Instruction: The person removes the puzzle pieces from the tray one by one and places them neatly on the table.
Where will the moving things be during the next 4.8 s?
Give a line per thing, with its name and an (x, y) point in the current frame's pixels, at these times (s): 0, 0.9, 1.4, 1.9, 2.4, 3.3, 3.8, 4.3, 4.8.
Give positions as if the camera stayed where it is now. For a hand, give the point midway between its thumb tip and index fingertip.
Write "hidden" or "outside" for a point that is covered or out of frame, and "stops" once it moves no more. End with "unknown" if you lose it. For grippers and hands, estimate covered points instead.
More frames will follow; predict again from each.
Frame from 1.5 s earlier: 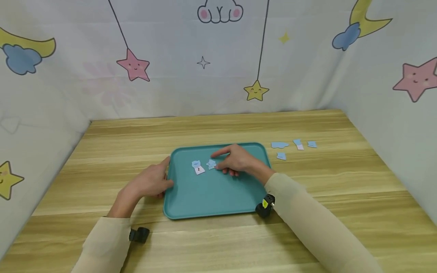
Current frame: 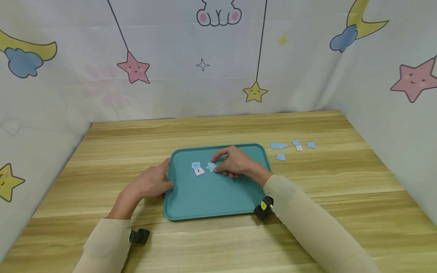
light blue puzzle piece: (212, 167) (212, 167) (212, 168) (212, 169) (211, 168) (213, 164) (215, 163) (221, 161) (228, 157)
right hand: (209, 166) (209, 168) (209, 168) (209, 167) (208, 168) (212, 164) (215, 163) (220, 161) (228, 158)

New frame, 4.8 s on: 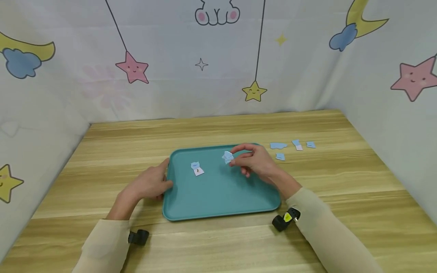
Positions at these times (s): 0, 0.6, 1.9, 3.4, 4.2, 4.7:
light blue puzzle piece: (227, 157) (235, 157) (255, 151) (289, 146) (295, 147) (296, 150)
right hand: (227, 158) (236, 158) (254, 152) (286, 147) (292, 149) (293, 150)

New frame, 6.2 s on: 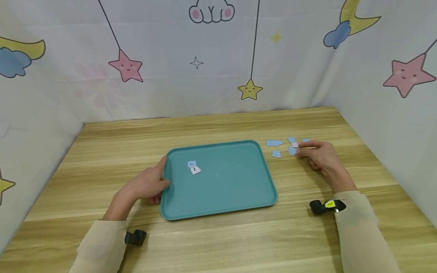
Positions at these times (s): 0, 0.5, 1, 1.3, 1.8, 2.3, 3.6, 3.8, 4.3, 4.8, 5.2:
right hand: (292, 148) (291, 139) (280, 140) (269, 144) (248, 151) (233, 156) (204, 164) (201, 166) (196, 166) (192, 166) (192, 166)

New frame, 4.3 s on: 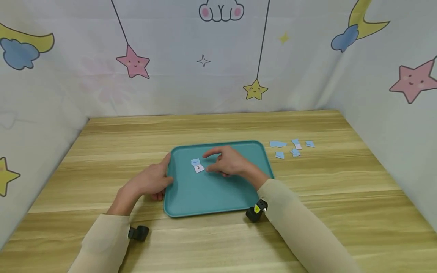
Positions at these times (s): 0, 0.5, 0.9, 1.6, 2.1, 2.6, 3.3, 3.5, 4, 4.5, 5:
blue and white puzzle piece with red mark: (197, 165) (197, 165) (197, 165) (198, 165) (198, 165) (201, 164) (212, 160) (214, 160) (221, 159) (231, 157) (240, 156)
right hand: (201, 164) (197, 164) (197, 163) (197, 165) (198, 164) (200, 163) (211, 159) (213, 159) (221, 159) (231, 156) (239, 155)

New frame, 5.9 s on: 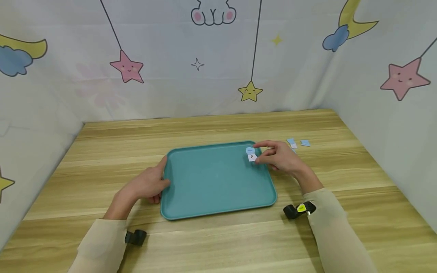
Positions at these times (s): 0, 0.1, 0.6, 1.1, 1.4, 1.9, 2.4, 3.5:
blue and white puzzle piece with red mark: (251, 154) (251, 155) (258, 152) (271, 149) (277, 148) (288, 145) (295, 145) (305, 150)
right hand: (250, 153) (251, 153) (257, 152) (269, 149) (276, 147) (286, 145) (293, 144) (303, 148)

